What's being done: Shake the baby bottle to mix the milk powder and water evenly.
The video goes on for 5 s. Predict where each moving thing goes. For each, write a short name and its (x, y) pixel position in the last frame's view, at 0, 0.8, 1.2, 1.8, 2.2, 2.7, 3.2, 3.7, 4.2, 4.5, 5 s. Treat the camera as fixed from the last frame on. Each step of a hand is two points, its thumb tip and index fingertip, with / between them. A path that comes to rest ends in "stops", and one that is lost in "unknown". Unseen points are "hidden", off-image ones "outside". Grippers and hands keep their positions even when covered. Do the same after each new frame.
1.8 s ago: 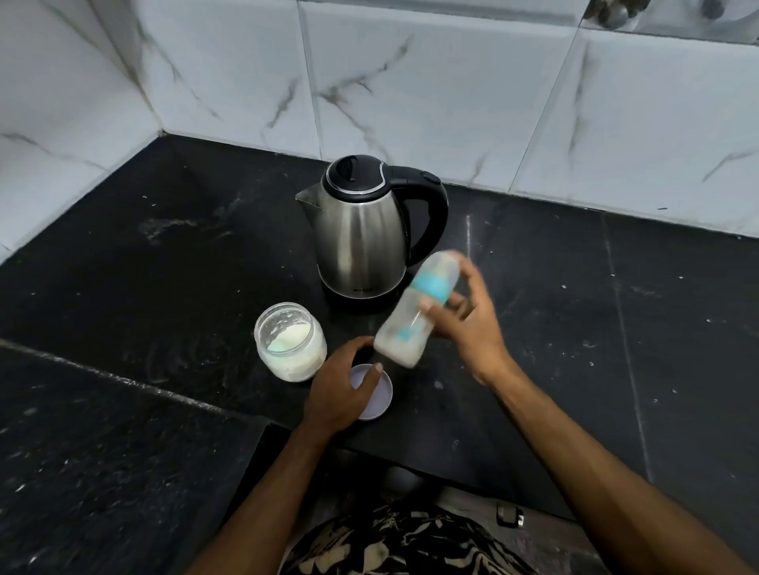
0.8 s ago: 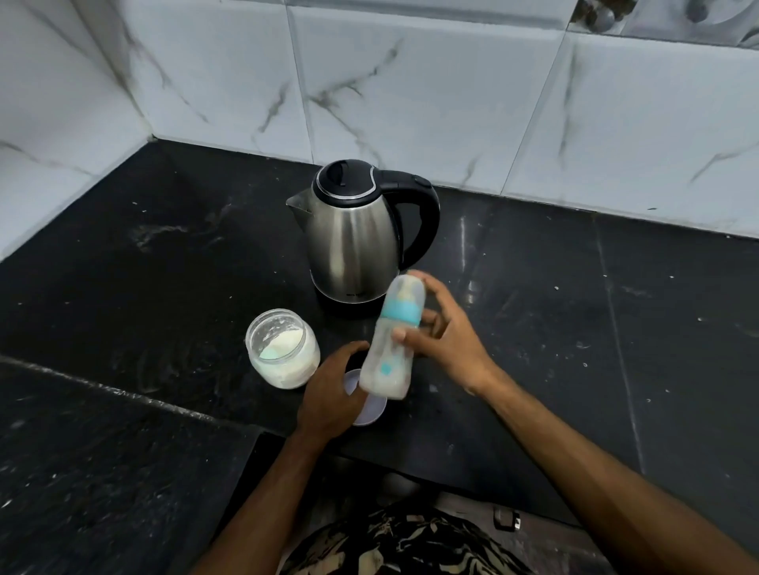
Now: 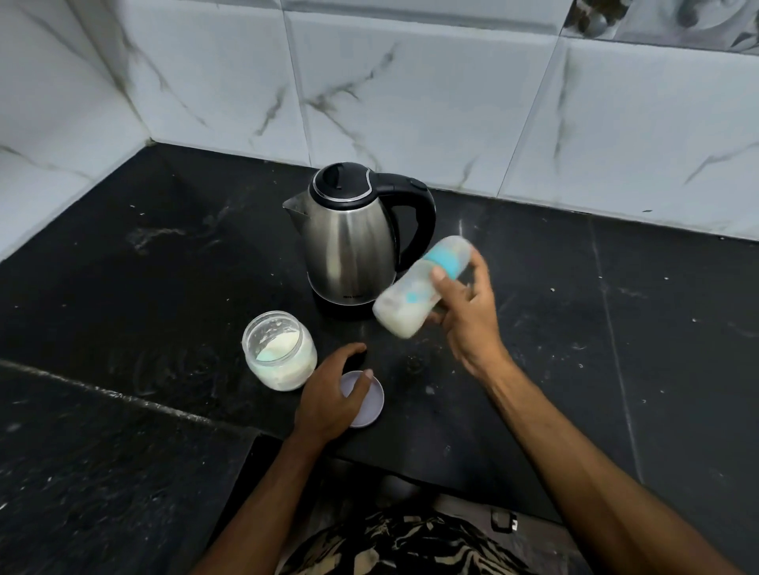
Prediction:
baby bottle with teal collar: (423, 286) (413, 297) (396, 327) (427, 282) (404, 315) (404, 315) (421, 299) (391, 348) (425, 286) (396, 317) (437, 282)
right hand: (429, 272)/(451, 246) (422, 282)/(439, 252) (398, 315)/(415, 268) (429, 273)/(454, 248) (408, 305)/(430, 263) (407, 304)/(428, 265) (427, 289)/(444, 265) (395, 344)/(405, 291) (428, 273)/(456, 249) (399, 307)/(425, 266) (438, 271)/(465, 253)

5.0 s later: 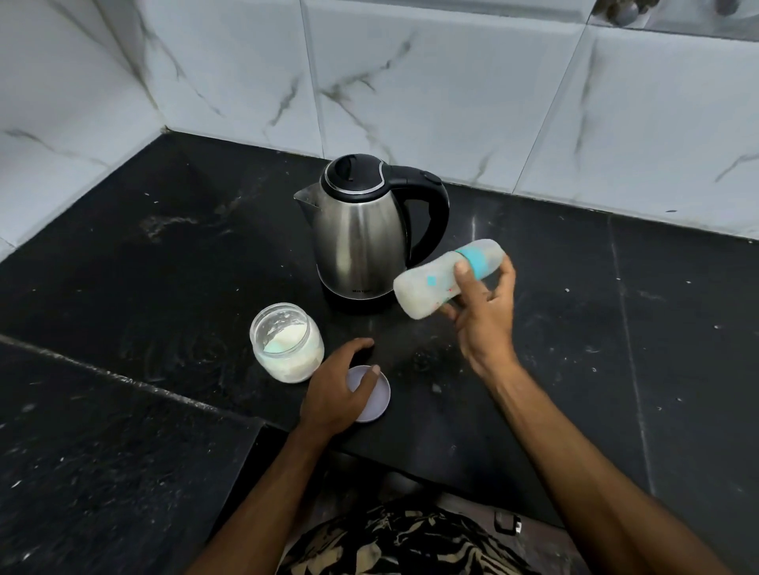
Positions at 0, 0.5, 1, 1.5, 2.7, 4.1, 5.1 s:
baby bottle with teal collar: (448, 279) (389, 336) (414, 300) (442, 281) (406, 317) (440, 284) (392, 320)
right hand: (450, 268)/(478, 250) (389, 328)/(413, 279) (417, 287)/(447, 256) (445, 269)/(473, 252) (407, 320)/(435, 265) (451, 267)/(469, 252) (393, 311)/(419, 267)

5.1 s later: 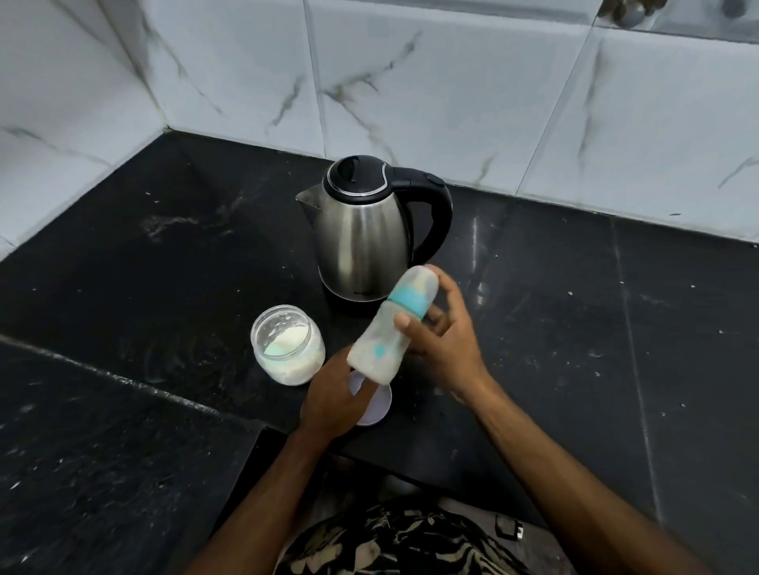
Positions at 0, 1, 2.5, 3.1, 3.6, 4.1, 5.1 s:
baby bottle with teal collar: (394, 324) (403, 319) (391, 323) (437, 285) (406, 316) (457, 274) (428, 295)
right hand: (395, 314)/(422, 271) (408, 303)/(433, 265) (394, 314)/(419, 270) (444, 270)/(470, 251) (410, 306)/(433, 262) (462, 262)/(484, 248) (436, 282)/(462, 258)

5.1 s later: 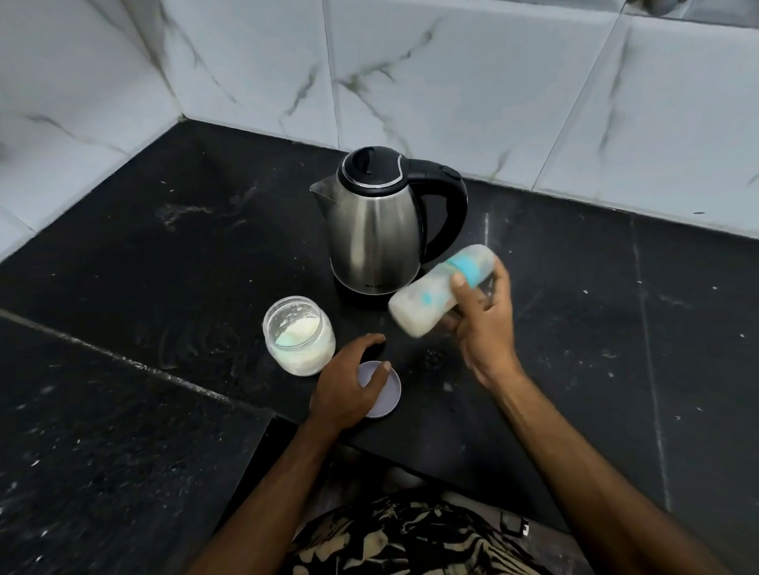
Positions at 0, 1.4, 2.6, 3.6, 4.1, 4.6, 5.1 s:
baby bottle with teal collar: (441, 290) (440, 289) (420, 299) (449, 276) (421, 307) (398, 330) (419, 306)
right hand: (450, 277)/(477, 254) (442, 294)/(474, 237) (435, 287)/(453, 256) (457, 268)/(484, 242) (430, 295)/(454, 262) (399, 321)/(425, 273) (423, 296)/(452, 256)

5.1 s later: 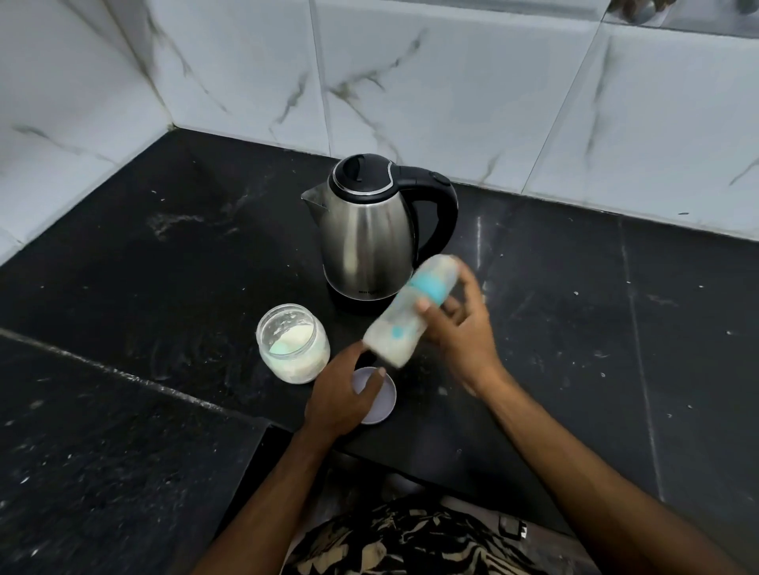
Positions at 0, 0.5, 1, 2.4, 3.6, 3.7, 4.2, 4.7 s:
baby bottle with teal collar: (412, 311) (459, 283) (412, 318) (455, 277) (452, 285) (400, 329) (406, 318) (456, 282)
right hand: (416, 301)/(444, 261) (465, 274)/(487, 258) (418, 304)/(444, 267) (463, 268)/(485, 248) (458, 275)/(481, 258) (402, 317)/(430, 276) (412, 309)/(434, 267) (464, 271)/(482, 254)

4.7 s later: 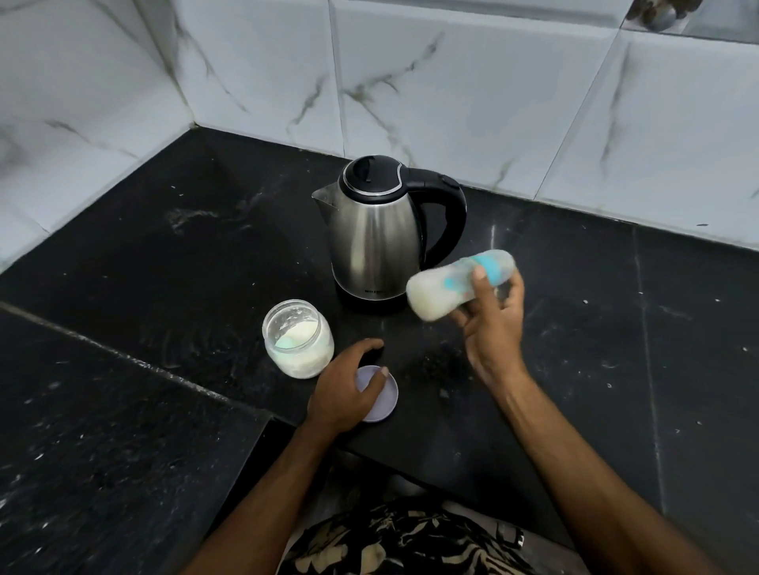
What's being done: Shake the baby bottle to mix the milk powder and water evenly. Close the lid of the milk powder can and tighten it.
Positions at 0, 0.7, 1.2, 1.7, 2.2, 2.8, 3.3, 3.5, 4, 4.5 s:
baby bottle with teal collar: (460, 285) (431, 300) (422, 311) stops
round lavender jar lid: (372, 394) (372, 394) (372, 394) (373, 394) (371, 376) (331, 335) (290, 324) (290, 324) (290, 318) (292, 325)
left hand: (384, 367)/(379, 342) (384, 369)/(381, 343) (384, 368)/(379, 343) (397, 414)/(376, 357) (381, 370)/(372, 356) (291, 382)/(285, 377) (319, 356)/(275, 310) stops
right hand: (469, 274)/(489, 258) (419, 316)/(447, 252) (412, 329)/(435, 267) (437, 363)/(444, 357) (374, 411)/(385, 341) (336, 364)/(319, 296) (294, 349)/(258, 283) (285, 351)/(262, 284) (292, 346)/(260, 296) (283, 360)/(268, 302)

